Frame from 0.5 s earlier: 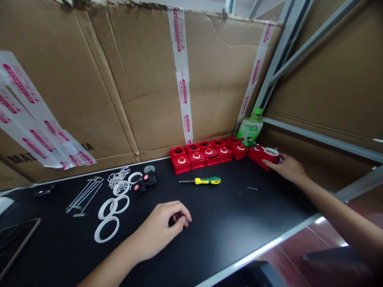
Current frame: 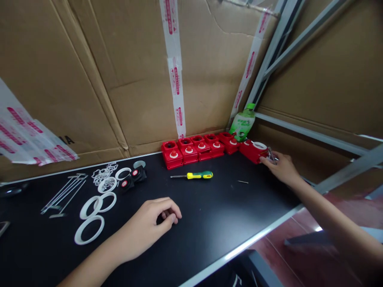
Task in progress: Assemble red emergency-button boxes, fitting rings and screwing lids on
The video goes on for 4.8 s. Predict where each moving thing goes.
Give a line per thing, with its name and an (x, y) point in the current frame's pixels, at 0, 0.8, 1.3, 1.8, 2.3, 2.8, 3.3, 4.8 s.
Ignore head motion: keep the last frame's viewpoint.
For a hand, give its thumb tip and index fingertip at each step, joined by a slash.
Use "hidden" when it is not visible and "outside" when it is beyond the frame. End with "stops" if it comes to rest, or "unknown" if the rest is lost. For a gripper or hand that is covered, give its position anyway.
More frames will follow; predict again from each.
red box lid with round opening: (172, 151) (172, 151) (172, 151) (172, 151) (169, 151) (168, 152) (163, 156) (155, 187)
red box base with black switch: (174, 162) (174, 162) (174, 162) (174, 162) (174, 162) (169, 163) (162, 165) (146, 202)
left hand: (173, 217)/(180, 222) (170, 212)/(177, 216) (166, 225)/(176, 223) (175, 236)/(185, 231) (173, 227)/(182, 227) (175, 230)/(182, 233) (174, 228)/(181, 229) (97, 212)/(97, 193)

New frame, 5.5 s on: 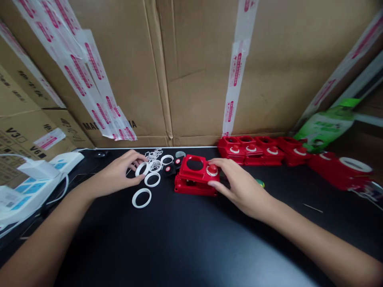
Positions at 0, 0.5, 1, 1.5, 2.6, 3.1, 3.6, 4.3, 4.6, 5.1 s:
red box lid with round opening: (199, 170) (204, 218) (196, 214) (196, 213) (199, 216) (205, 218) stops
white plastic ring: (142, 170) (203, 208) (188, 211) (187, 211) (191, 213) (198, 215) stops
left hand: (146, 175)/(146, 163) (196, 224)/(212, 199) (185, 227)/(200, 207) (186, 226)/(197, 205) (186, 246)/(197, 203) (193, 247)/(199, 204) (197, 245)/(198, 208) (194, 242)/(195, 206) stops
right hand: (210, 181)/(209, 166) (208, 240)/(200, 207) (209, 235)/(205, 209) (210, 235)/(206, 208) (213, 237)/(208, 210) (209, 237)/(202, 204) (211, 238)/(199, 212) (209, 233)/(198, 208) (208, 230)/(194, 206) (207, 230)/(194, 208)

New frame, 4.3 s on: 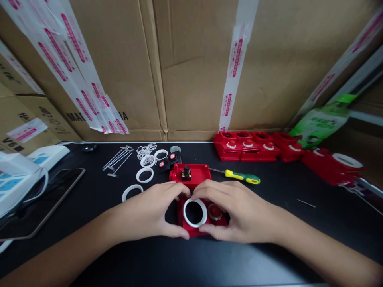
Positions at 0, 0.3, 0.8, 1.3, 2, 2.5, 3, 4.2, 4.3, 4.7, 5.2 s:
left hand: (188, 240)/(190, 202) (189, 241)/(190, 201) (189, 240)/(188, 203) (190, 228)/(190, 205) (189, 225)/(189, 205) (188, 231)/(189, 204) (189, 233)/(190, 202) (190, 235)/(190, 203) (190, 235)/(190, 204) (191, 236)/(189, 203) (189, 233)/(187, 202)
right hand: (203, 231)/(193, 205) (202, 227)/(188, 202) (202, 228)/(188, 204) (198, 226)/(190, 202) (198, 232)/(194, 204) (195, 230)/(194, 204) (206, 226)/(191, 206) (200, 226)/(191, 200) (203, 224)/(191, 202) stops

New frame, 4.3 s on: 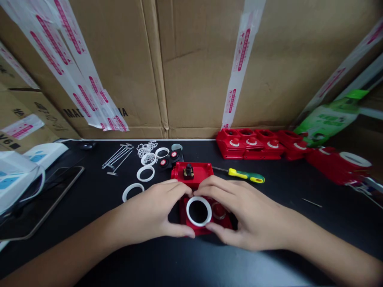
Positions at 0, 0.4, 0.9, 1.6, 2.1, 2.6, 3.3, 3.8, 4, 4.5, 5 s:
right hand: (208, 226)/(195, 202) (209, 225)/(196, 205) (208, 226)/(195, 206) (201, 230)/(197, 205) (201, 232)/(199, 203) (209, 230)/(192, 205) (203, 230)/(192, 204) (201, 230)/(193, 203) (199, 231)/(194, 204) (211, 225)/(194, 202) (203, 226)/(193, 202)

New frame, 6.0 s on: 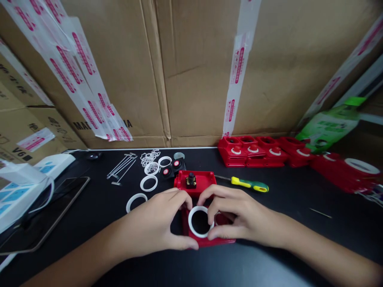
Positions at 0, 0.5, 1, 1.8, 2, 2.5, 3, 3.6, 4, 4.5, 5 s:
left hand: (196, 249)/(190, 215) (195, 248)/(190, 216) (194, 246)/(190, 216) (194, 238)/(193, 215) stops

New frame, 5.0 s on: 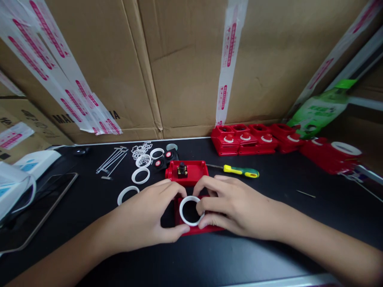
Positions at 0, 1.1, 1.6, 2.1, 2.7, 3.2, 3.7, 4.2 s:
red box lid with round opening: (199, 214) (199, 214) (199, 214) (198, 213) (201, 214) (201, 216) (213, 229) (209, 223)
white plastic ring: (191, 210) (193, 211) (192, 211) (192, 210) (193, 211) (193, 212) (204, 223) (201, 219)
left hand: (184, 226)/(185, 205) (186, 226)/(189, 207) (186, 227)/(187, 207) (185, 225)/(189, 205) (188, 233)/(188, 204) (189, 240)/(182, 210) (195, 243)/(186, 217) (193, 241)/(184, 215)
right hand: (199, 224)/(201, 215) (195, 233)/(203, 215) (195, 234)/(202, 215) (193, 234)/(202, 213) (198, 231)/(190, 207) (204, 231)/(186, 212) (216, 242)/(198, 224) (211, 236)/(197, 220)

